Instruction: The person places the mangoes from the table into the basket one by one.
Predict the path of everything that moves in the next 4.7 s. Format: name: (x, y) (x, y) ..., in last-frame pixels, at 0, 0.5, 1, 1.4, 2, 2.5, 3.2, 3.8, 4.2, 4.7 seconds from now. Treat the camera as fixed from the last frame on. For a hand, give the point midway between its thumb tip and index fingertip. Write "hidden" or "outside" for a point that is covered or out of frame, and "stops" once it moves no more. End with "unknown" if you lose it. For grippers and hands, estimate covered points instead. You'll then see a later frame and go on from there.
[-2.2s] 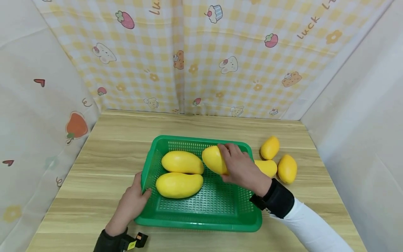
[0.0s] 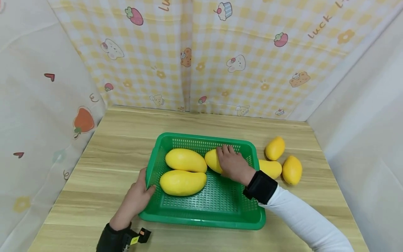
right hand: (217, 162) (216, 164) (215, 164) (216, 165) (217, 165) (222, 158) (254, 134) (270, 134) (275, 140) (273, 143)

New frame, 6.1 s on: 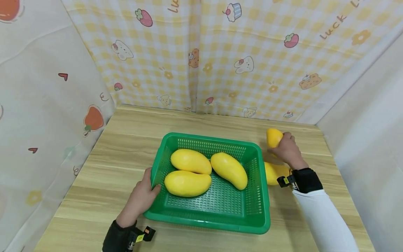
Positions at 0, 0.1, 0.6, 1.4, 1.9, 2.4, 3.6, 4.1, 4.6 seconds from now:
small orange-yellow mango: (276, 141) (277, 139) (269, 139) (254, 140) (238, 151) (225, 167) (223, 184) stops
right hand: (276, 143) (276, 142) (269, 140) (254, 141) (238, 152) (225, 168) (219, 186) (220, 190) (219, 190)

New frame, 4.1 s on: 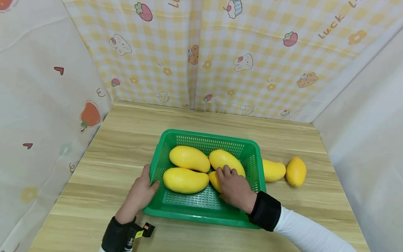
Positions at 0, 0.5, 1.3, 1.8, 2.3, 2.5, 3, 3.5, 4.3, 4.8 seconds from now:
large yellow mango: (270, 170) (270, 170) (270, 170) (270, 170) (270, 170) (270, 170) (270, 169) (270, 168) (280, 151) (271, 143)
right hand: (218, 187) (217, 187) (234, 170) (253, 159) (266, 163) (266, 167) (262, 170) (262, 167) (278, 152) (269, 144)

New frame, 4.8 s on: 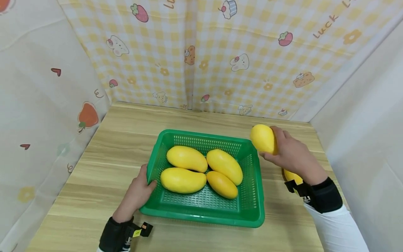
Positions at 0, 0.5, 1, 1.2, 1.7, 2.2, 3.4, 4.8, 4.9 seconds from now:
large yellow mango: (267, 142) (240, 151) (220, 160) (214, 165) (202, 173) (184, 191) (174, 197) stops
right hand: (265, 143) (238, 151) (218, 160) (211, 164) (198, 173) (179, 190) (167, 197) (163, 193) (164, 193)

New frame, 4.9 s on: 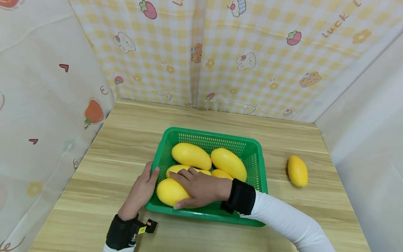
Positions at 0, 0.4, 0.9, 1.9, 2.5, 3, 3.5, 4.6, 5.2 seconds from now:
small orange-yellow mango: (298, 171) (298, 171) (298, 171) (298, 171) (298, 171) (297, 170) (297, 171) (253, 177) (232, 194)
right hand: (170, 191) (171, 190) (190, 170) (289, 152) (302, 166) (298, 167) (298, 168) (249, 177) (227, 194)

